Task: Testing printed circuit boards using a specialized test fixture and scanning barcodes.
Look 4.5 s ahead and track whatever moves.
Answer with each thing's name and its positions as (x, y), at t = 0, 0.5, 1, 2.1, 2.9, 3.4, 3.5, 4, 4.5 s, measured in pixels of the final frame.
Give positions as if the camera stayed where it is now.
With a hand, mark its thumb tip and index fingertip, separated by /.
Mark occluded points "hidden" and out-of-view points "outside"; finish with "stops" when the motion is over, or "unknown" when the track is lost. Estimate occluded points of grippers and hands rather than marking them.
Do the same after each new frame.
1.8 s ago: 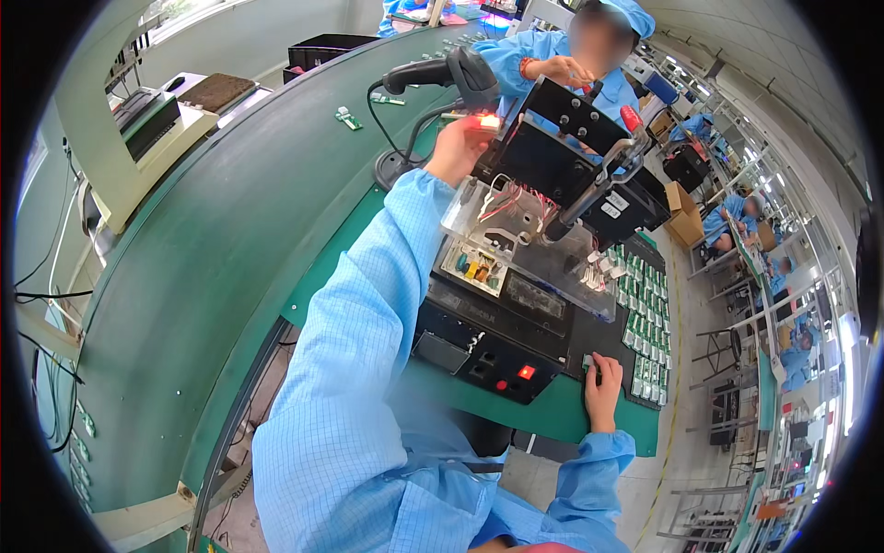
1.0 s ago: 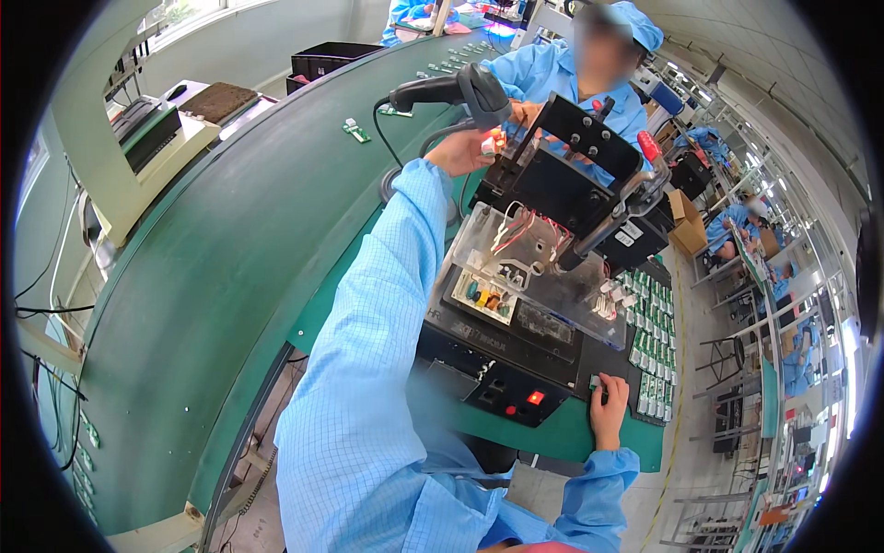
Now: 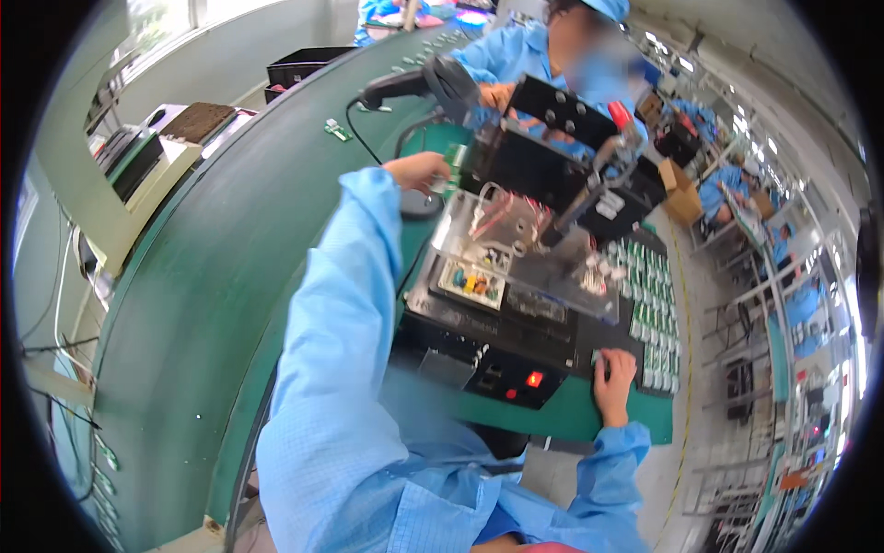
green circuit board with white display: (450, 169) (258, 261) (238, 248) stops
green circuit board with white display: (599, 359) (550, 342) (546, 308) (537, 303) (550, 303) stops
red-handled toggle clamp lever: (620, 116) (620, 116) (620, 116) hidden (583, 232) (595, 225) stops
clear acrylic press plate with wires: (528, 253) (528, 253) (528, 253) (528, 253) (547, 288) (519, 278) stops
left hand: (450, 174)/(453, 174) (239, 244)/(243, 241) (216, 213)/(216, 200) (613, 92)/(612, 100) (547, 233)/(599, 203) (528, 309)/(561, 275) (524, 311)/(557, 277) (526, 317)/(558, 278) (527, 322)/(563, 278)
right hand: (598, 365)/(604, 354) (549, 348)/(556, 335) (497, 313)/(523, 285) (470, 310)/(502, 281) (515, 391)/(518, 360) (552, 343)/(574, 301) (558, 329)/(591, 288) (547, 328)/(585, 273) (549, 336)/(578, 277)

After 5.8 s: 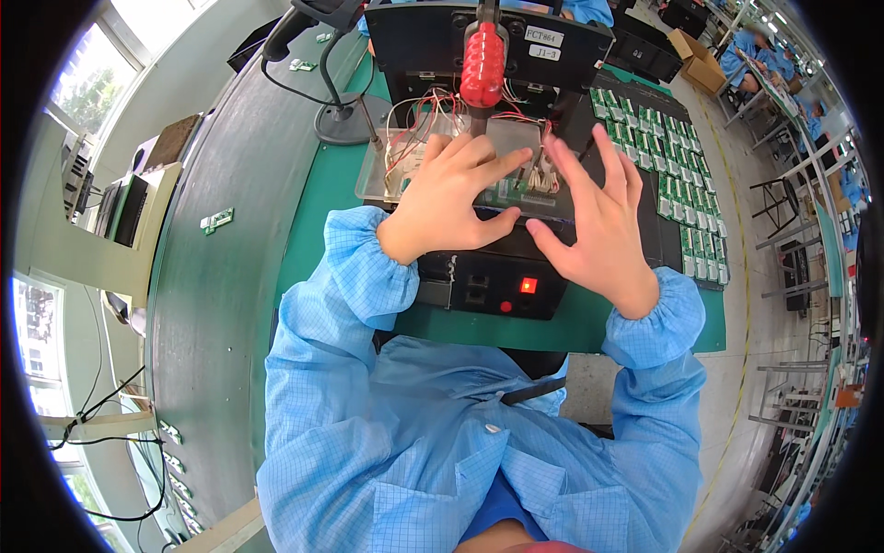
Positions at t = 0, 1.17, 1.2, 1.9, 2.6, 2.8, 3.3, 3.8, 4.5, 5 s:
left hand: (503, 217)/(528, 154) (509, 215)/(528, 136) (508, 215)/(527, 136) (479, 207)/(491, 152) (511, 210)/(529, 146) (513, 213)/(529, 156) (511, 218)/(527, 153) (507, 217)/(526, 156) (504, 213)/(528, 154) (491, 204)/(489, 145)
right hand: (543, 224)/(554, 143) (550, 229)/(570, 151) (551, 227)/(573, 150) (551, 224)/(574, 149) (528, 219)/(549, 161) (523, 219)/(546, 162) (514, 220)/(541, 162) (510, 216)/(538, 161) unknown

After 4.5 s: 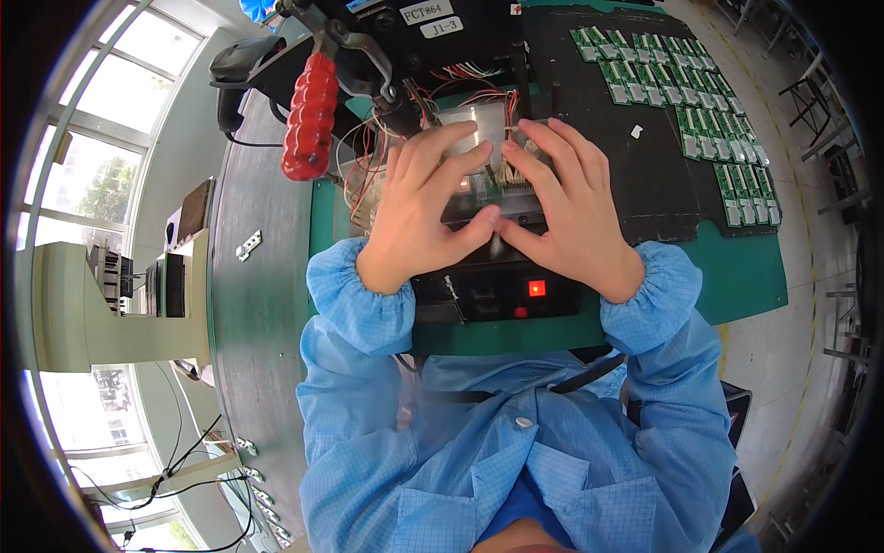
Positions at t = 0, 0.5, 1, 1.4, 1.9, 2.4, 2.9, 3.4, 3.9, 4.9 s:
green circuit board with white display: (495, 187) (495, 187) (495, 187) (495, 187) (495, 187) (506, 179) (259, 310) (313, 91) (319, 73) (324, 76)
red-handled toggle clamp lever: (311, 118) (311, 118) (334, 107) outside stops
clear acrylic press plate with wires: (459, 163) (459, 163) (455, 168) (447, 131) (427, 142) stops
left hand: (490, 215)/(489, 145) (464, 216)/(425, 161) (383, 60)/(360, 42) outside (505, 243)/(502, 234) (499, 187)/(484, 167) (276, 266)/(255, 284) (314, 79)/(319, 76) (323, 62)/(321, 57) (323, 60)/(326, 57)

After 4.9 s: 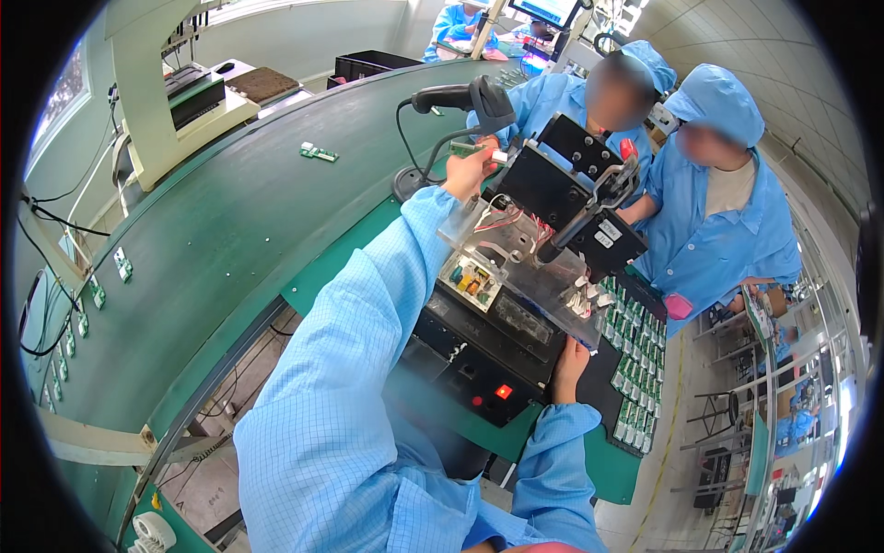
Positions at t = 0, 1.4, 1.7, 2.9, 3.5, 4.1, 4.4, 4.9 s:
green circuit board with white display: (478, 152) (502, 155) (494, 155) (312, 186) (257, 207) (281, 218) stops
left hand: (489, 144)/(490, 144) (499, 152)/(510, 152) (492, 154)/(495, 156) (314, 191)/(320, 175) (248, 188)/(247, 170) (385, 225)/(391, 218) (391, 229)/(394, 228) (394, 233)/(395, 233)
right hand: (572, 331)/(562, 345) (566, 332)/(558, 332) (564, 330)/(555, 341) (561, 329)/(556, 334) (567, 327)/(565, 330) (590, 340)/(599, 329) (607, 388)/(614, 379) (599, 385)/(596, 369)

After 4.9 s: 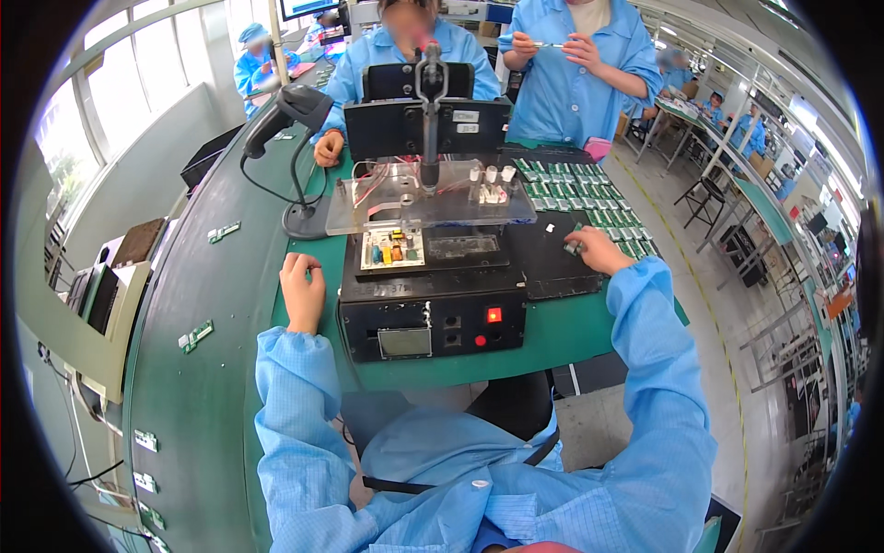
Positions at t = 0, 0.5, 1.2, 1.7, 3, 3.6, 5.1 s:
green circuit board with white display: (576, 246) (550, 259) (445, 247) (450, 247) (464, 241) stops
left hand: (314, 268)/(315, 267) (319, 266)/(321, 264) (322, 269)/(324, 266) (317, 270)/(319, 267) (425, 213)/(428, 153) (449, 267)/(466, 210) (460, 266)/(469, 209)
right hand: (579, 252)/(566, 242) (552, 264)/(549, 247) (447, 243)/(445, 235) (462, 267)/(462, 244) (561, 302)/(562, 286) (480, 217)/(480, 206) (481, 218)/(493, 208)

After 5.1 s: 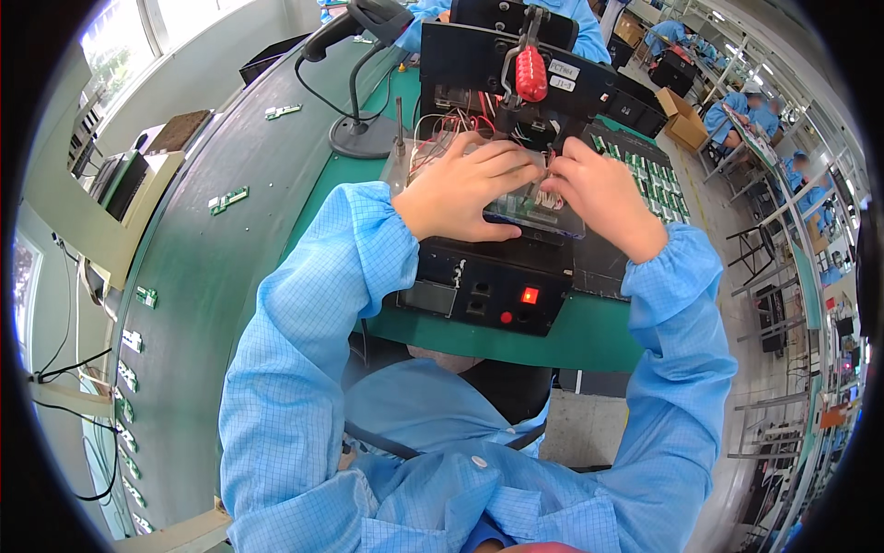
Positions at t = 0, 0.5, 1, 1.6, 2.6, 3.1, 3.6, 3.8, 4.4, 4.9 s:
right hand: (547, 186)/(563, 179) (549, 182)/(558, 177) (545, 184)/(557, 177) (543, 182)/(554, 176) (546, 180)/(557, 177) (545, 179)/(556, 176) (544, 180)/(557, 174) (545, 180)/(559, 175) (549, 174)/(556, 165) (559, 172)/(563, 159)

